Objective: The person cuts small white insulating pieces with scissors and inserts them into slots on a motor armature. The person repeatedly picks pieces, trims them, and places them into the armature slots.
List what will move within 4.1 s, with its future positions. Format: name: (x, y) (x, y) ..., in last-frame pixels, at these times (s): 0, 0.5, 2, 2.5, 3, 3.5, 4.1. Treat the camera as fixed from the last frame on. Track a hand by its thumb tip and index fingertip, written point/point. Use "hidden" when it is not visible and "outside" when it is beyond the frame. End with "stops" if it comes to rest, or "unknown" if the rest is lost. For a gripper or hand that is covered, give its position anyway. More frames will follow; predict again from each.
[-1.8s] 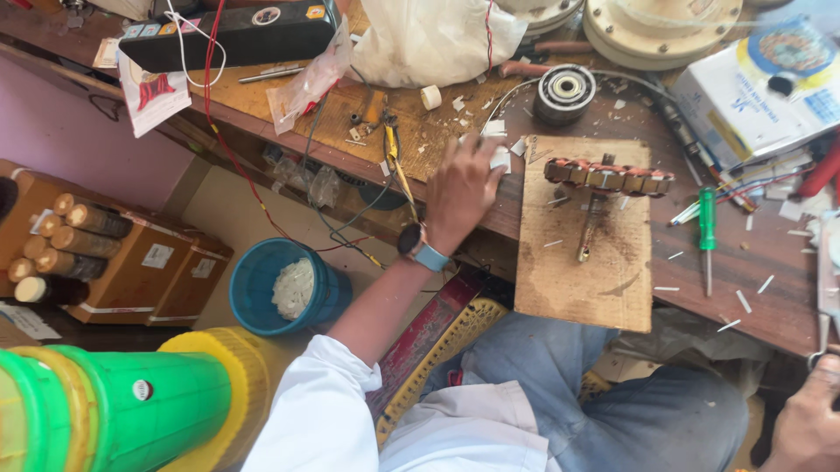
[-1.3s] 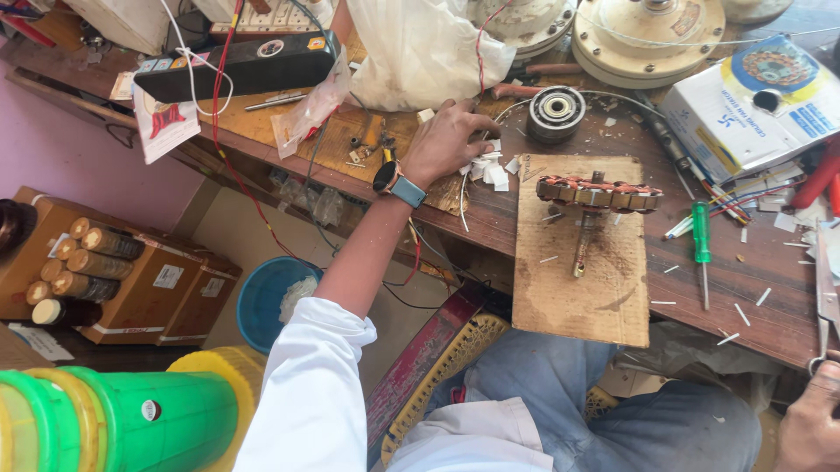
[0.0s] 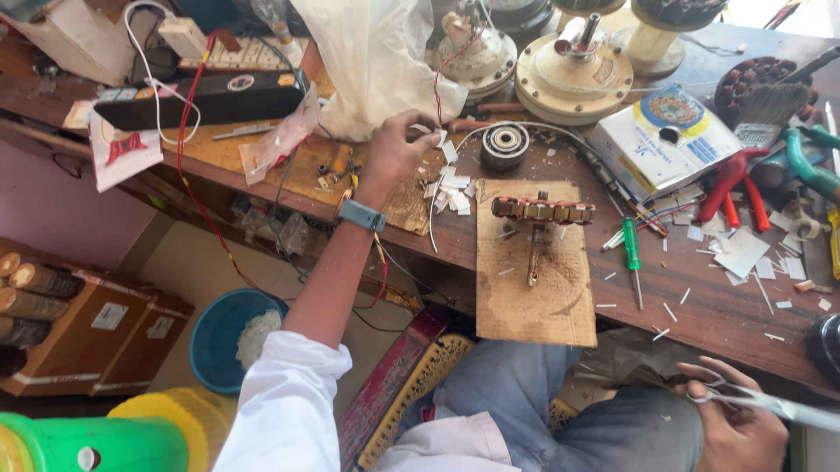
steel scissors: (781, 408) (758, 403) outside (659, 407) (591, 408) (583, 400) (703, 414)
small white insulating piece: (440, 136) (484, 184) hidden (622, 358) (595, 352) (585, 344) (572, 394)
left hand: (443, 131)/(441, 116) (481, 192)/(484, 157) (635, 432)/(671, 428) (619, 354)/(629, 345) (597, 342)/(594, 339) (591, 331)/(588, 332) (570, 394)/(607, 335)
right hand: (693, 386)/(706, 366) (683, 392)/(687, 377) (653, 425)/(688, 437) (587, 440)/(593, 404) outside/(543, 436) outside/(545, 452) (596, 413)/(607, 385)

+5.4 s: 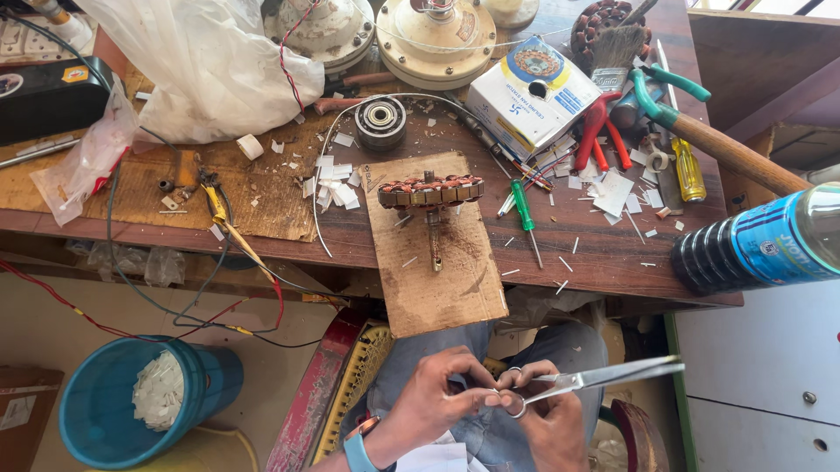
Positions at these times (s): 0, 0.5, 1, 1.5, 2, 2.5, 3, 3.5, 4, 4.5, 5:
steel scissors: (584, 380) (589, 378) (550, 373) (499, 399) (498, 392) (496, 386) (541, 354) (571, 360) (610, 376) (644, 425) (540, 369)
small white insulating piece: hidden hidden (503, 360) (488, 348) (486, 342) (485, 337) (489, 303) (484, 301) (511, 363) (532, 390) (512, 346)
left hand: (493, 395)/(488, 388) (494, 391)/(502, 374) (494, 356)/(497, 344) (485, 340)/(484, 334) (483, 332)/(482, 328) (483, 325)/(481, 330) (479, 306)/(478, 299) (478, 308)/(482, 303) (501, 369)/(500, 363) (525, 407)/(544, 378) (507, 346)/(512, 334)
right hand: (502, 395)/(519, 380) (501, 377)/(522, 365) (496, 426)/(492, 388) outside/(462, 438) outside/(462, 429) outside/(468, 427) (511, 433)/(490, 392) (506, 419)/(493, 365) (518, 376)/(534, 357) (542, 399)/(559, 385) (496, 438)/(489, 379)

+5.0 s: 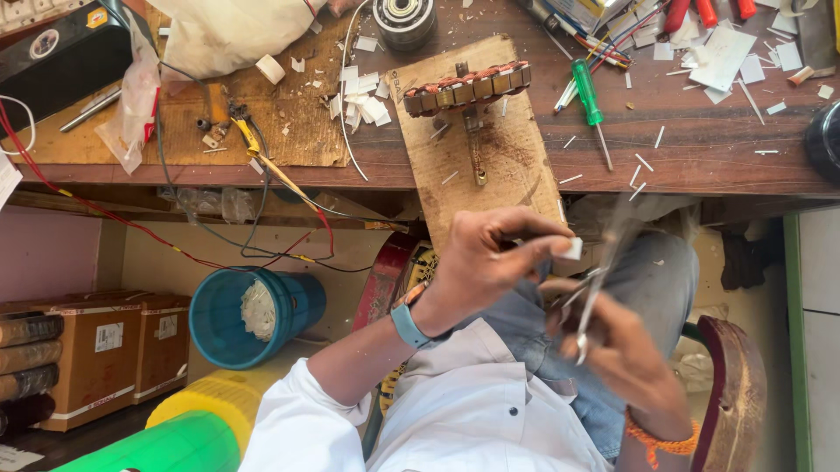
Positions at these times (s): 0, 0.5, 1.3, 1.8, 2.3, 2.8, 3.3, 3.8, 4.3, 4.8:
steel scissors: (602, 271) (555, 287) (694, 136) (686, 137) stops
small white insulating piece: (570, 248) (547, 228) (504, 242) (513, 236) (538, 261) (539, 248) (559, 251) (527, 251) (520, 250) (524, 263)
left hand: (563, 247)/(570, 234) (543, 223)/(548, 217) (494, 241)/(496, 230) (504, 239)/(504, 236) (529, 262)/(533, 256) (533, 258)/(531, 249) (539, 259)/(540, 241) (519, 255)/(518, 245) (508, 252)/(505, 244) (515, 295)/(516, 254)
right hand: (555, 343)/(548, 286) (540, 365)/(531, 324) (711, 196)/(737, 164) (526, 239)/(529, 221) (541, 262)/(554, 256) (545, 248)/(544, 242) (571, 240)/(581, 224) (529, 247)/(540, 249) (523, 249)/(530, 240) (533, 262)/(538, 257)

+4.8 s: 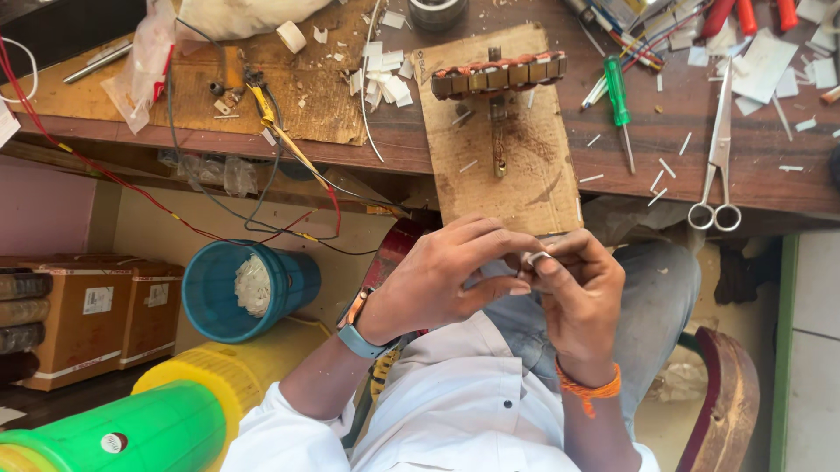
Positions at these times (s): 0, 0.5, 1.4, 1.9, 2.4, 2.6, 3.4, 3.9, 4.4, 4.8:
copper-wound motor armature with shaft: (497, 76) (497, 76) (521, 94) (505, 113) (526, 102) (521, 92) (531, 102) (528, 109) stops
small white insulating piece: (534, 260) (532, 289) (619, 159) (532, 136) (546, 132) (540, 134) (555, 81) (545, 90) (551, 82) (548, 93)
left hand: (523, 291)/(529, 249) (515, 291)/(537, 272) (520, 113)/outside (513, 129)/(513, 23) (537, 108)/(549, 54) (533, 96)/(539, 49) (551, 105)/(552, 58) (554, 109)/(561, 59) (542, 91)/(551, 68) (542, 110)/(549, 73)
right hand: (542, 259)/(547, 255) (539, 284)/(535, 289) (609, 153)/(627, 157) (540, 133)/(550, 137) (547, 124)/(564, 122) (554, 120)/(570, 120) (571, 82)/(570, 65) (564, 89)/(562, 77) (567, 81)/(568, 64) (573, 94)/(572, 82)

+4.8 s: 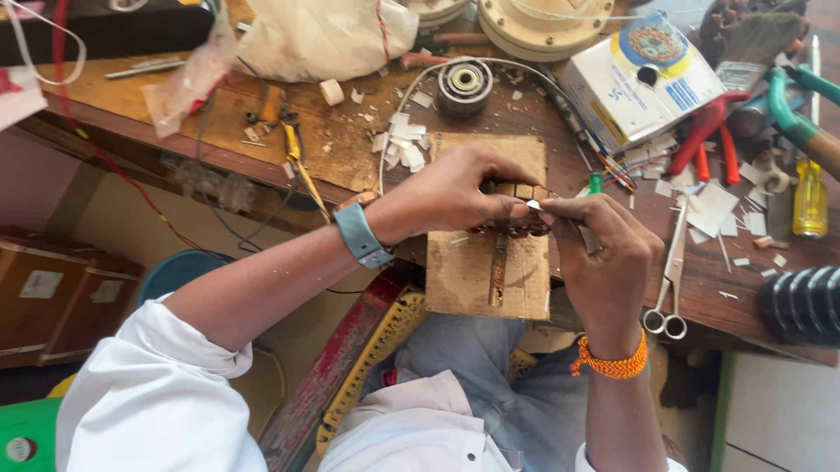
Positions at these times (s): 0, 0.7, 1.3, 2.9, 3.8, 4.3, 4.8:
copper-wound motor armature with shaft: (513, 206) (517, 208) (510, 221) (495, 240) (509, 159) (513, 176) (513, 176)
small white insulating piece: (533, 205) (534, 208) (525, 227) (505, 273) hidden hidden hidden
left hand: (526, 215)/(536, 185) (533, 221)/(540, 185) (518, 237)/(534, 201) (505, 279)/(489, 244) (510, 184)/(525, 140) (417, 126)/(389, 35) (333, 87)/(294, 4)
right hand: (553, 211)/(553, 201) (557, 223)/(547, 208) (523, 227)/(557, 202) (500, 270)/(522, 252) unknown

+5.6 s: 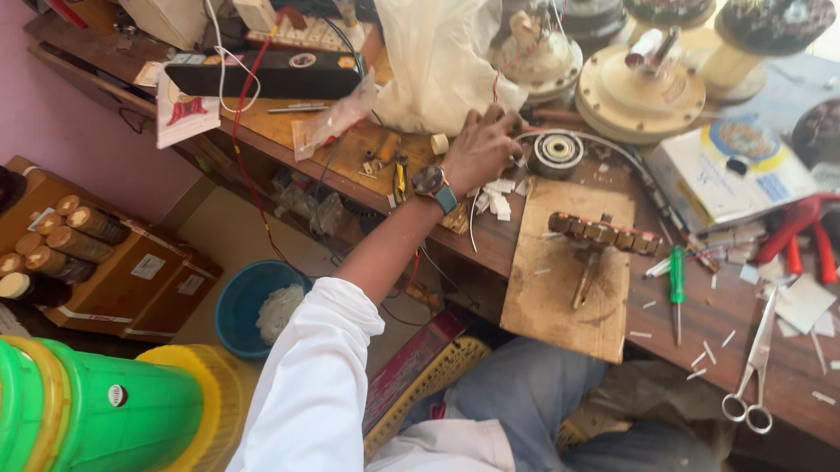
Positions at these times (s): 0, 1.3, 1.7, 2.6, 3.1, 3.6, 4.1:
steel scissors: (757, 357) (757, 357) (757, 357) (757, 357) (757, 357) (756, 367) (660, 431)
small white insulating piece: hidden hidden (535, 143) (563, 394) (540, 413) (559, 369) (593, 353)
left hand: (513, 156)/(529, 153) (537, 147)/(572, 139) (544, 131)/(546, 126) (550, 397)/(560, 363) (534, 419)/(532, 409) (564, 384)/(534, 381) (582, 352)/(600, 355)
right hand: (661, 399)/(662, 372) outside outside/(683, 462) (565, 398)/(575, 399) (680, 420)/(679, 436) (715, 431)/(800, 408) (583, 461)/(585, 429)

